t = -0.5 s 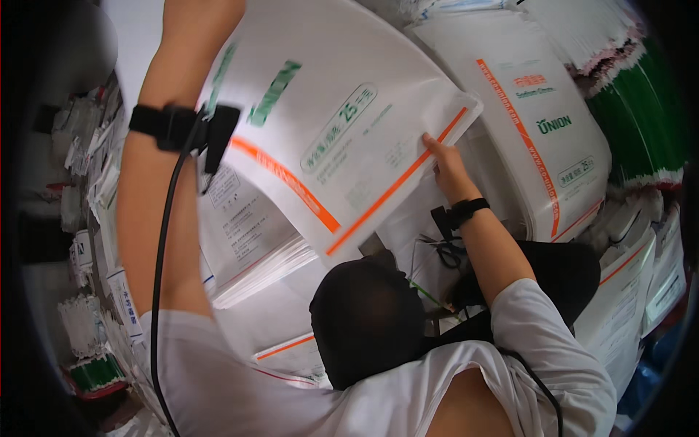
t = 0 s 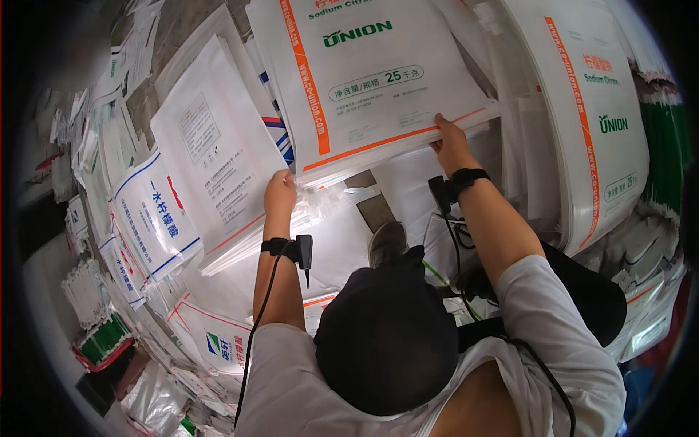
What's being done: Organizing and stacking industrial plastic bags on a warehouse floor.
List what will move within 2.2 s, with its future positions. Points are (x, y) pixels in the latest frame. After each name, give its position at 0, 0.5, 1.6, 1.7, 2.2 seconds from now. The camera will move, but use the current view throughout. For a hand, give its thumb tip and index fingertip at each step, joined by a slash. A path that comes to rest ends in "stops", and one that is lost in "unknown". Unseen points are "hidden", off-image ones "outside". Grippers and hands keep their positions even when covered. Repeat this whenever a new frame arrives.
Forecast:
left hand: (293, 173)/(288, 170) (311, 204)/(305, 201) (304, 156)/(302, 151) (301, 155)/(297, 155) (303, 153)/(295, 154)
right hand: (438, 114)/(435, 116) (444, 112)/(439, 113) (445, 105)/(437, 108) (443, 105)/(433, 113) (472, 101)/(480, 97)

